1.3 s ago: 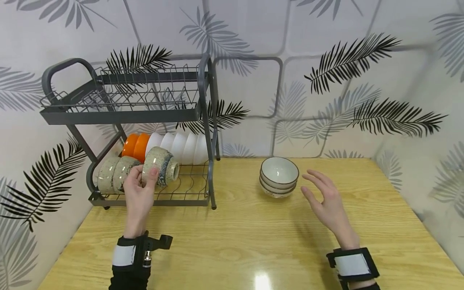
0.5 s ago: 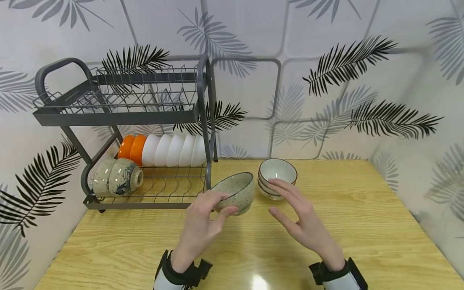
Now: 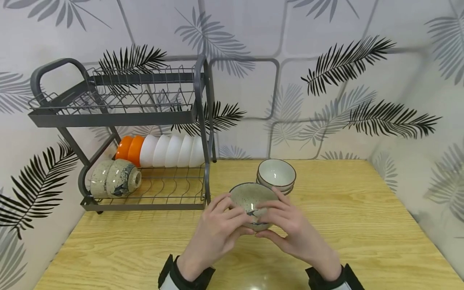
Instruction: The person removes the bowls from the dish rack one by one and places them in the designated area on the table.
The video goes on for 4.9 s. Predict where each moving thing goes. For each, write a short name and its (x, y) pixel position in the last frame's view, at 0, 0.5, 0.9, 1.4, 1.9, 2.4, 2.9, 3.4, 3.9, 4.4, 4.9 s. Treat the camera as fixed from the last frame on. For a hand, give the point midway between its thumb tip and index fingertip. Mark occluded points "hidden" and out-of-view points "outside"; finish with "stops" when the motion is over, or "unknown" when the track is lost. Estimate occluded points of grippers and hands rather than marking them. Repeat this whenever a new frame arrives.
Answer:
speckled beige bowl with blue pattern: (253, 205) (262, 201) (294, 183) (320, 180) (322, 192) (321, 195) (322, 190) stops
left hand: (253, 220) (257, 214) (253, 204) stops
right hand: (255, 223) (262, 219) (288, 203) (308, 194) (311, 199) (311, 204) (310, 203) (310, 198) (308, 197) (309, 194) unknown

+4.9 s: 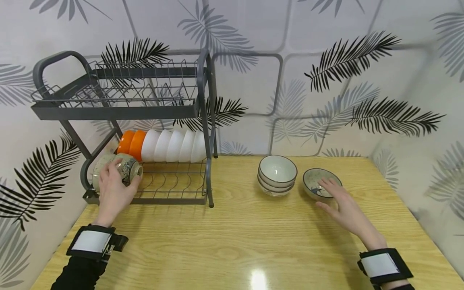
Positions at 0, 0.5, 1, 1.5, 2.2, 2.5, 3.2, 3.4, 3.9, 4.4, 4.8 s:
speckled beige bowl with blue pattern: (126, 171) (127, 171) (127, 171) (128, 171) (129, 169) (130, 168) (144, 169) (152, 170) (184, 179) (213, 190) (233, 201)
left hand: (138, 166) (133, 161) (134, 164) (136, 164) (134, 162) (135, 163) (149, 168) (157, 172) (188, 187) (214, 201) (230, 213)

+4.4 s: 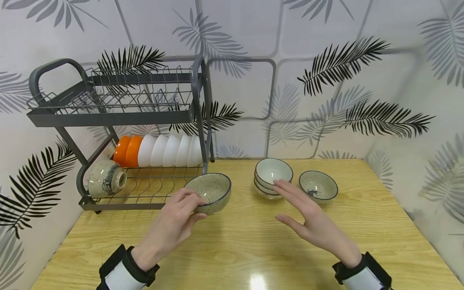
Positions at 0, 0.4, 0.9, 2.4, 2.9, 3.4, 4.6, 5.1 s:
speckled beige bowl with blue pattern: (208, 193) (229, 204) (240, 210) (275, 210) (296, 193) (316, 177) (319, 181) (319, 182)
left hand: (210, 205) (226, 217) (235, 223) (235, 221) (230, 219) (227, 219) (225, 219) (222, 219)
right hand: (273, 198) (253, 210) (247, 222) (278, 226) (297, 210) (312, 194) (312, 193) (308, 189)

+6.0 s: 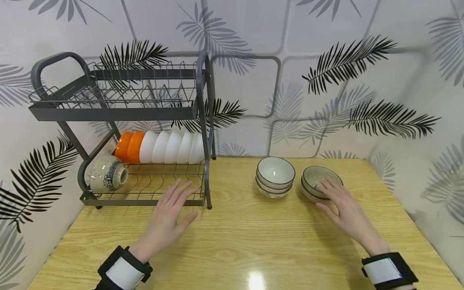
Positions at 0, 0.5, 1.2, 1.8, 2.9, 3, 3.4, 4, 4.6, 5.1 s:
speckled beige bowl with blue pattern: (108, 174) (108, 174) (111, 173) (109, 172) (110, 173) (109, 172) (107, 174) (119, 176) (141, 173) (160, 178)
left hand: (201, 196) (169, 180) (128, 169) (114, 166) (113, 163) (113, 163) (109, 167) (123, 171) (141, 172) (163, 178)
right hand: (311, 192) (310, 196) (310, 198) (310, 198) (311, 199) (311, 199) (309, 199) (309, 200) (308, 199) (305, 199)

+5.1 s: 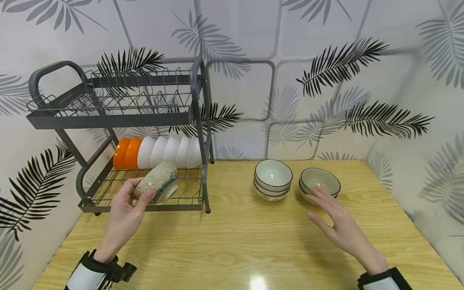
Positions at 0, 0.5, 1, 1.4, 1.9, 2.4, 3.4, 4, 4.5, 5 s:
speckled beige bowl with blue pattern: (157, 183) (177, 191) (190, 200) (201, 206) (215, 213) (226, 220) (233, 225) (233, 226) stops
left hand: (161, 183) (178, 192) (193, 203) (204, 209) (217, 219) (229, 227) (235, 235) stops
right hand: (303, 201) (298, 202) (292, 206) (288, 208) (279, 213) (274, 219) (271, 221) stops

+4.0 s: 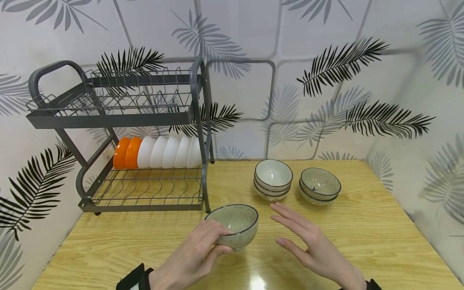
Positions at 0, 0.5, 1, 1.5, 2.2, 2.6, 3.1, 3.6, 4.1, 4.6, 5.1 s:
speckled beige bowl with blue pattern: (233, 226) (235, 226) (237, 228) (238, 230) (243, 232) (250, 237) (267, 230) (274, 227) (288, 215) (320, 182) (323, 181)
left hand: (236, 235) (237, 235) (237, 235) (238, 237) (242, 244) (249, 253) (243, 237) (238, 237) (236, 238) (234, 234) (227, 231)
right hand: (271, 221) (271, 222) (270, 222) (269, 225) (265, 233) (259, 256) (271, 247) (277, 243) (288, 231) (315, 199) (317, 193)

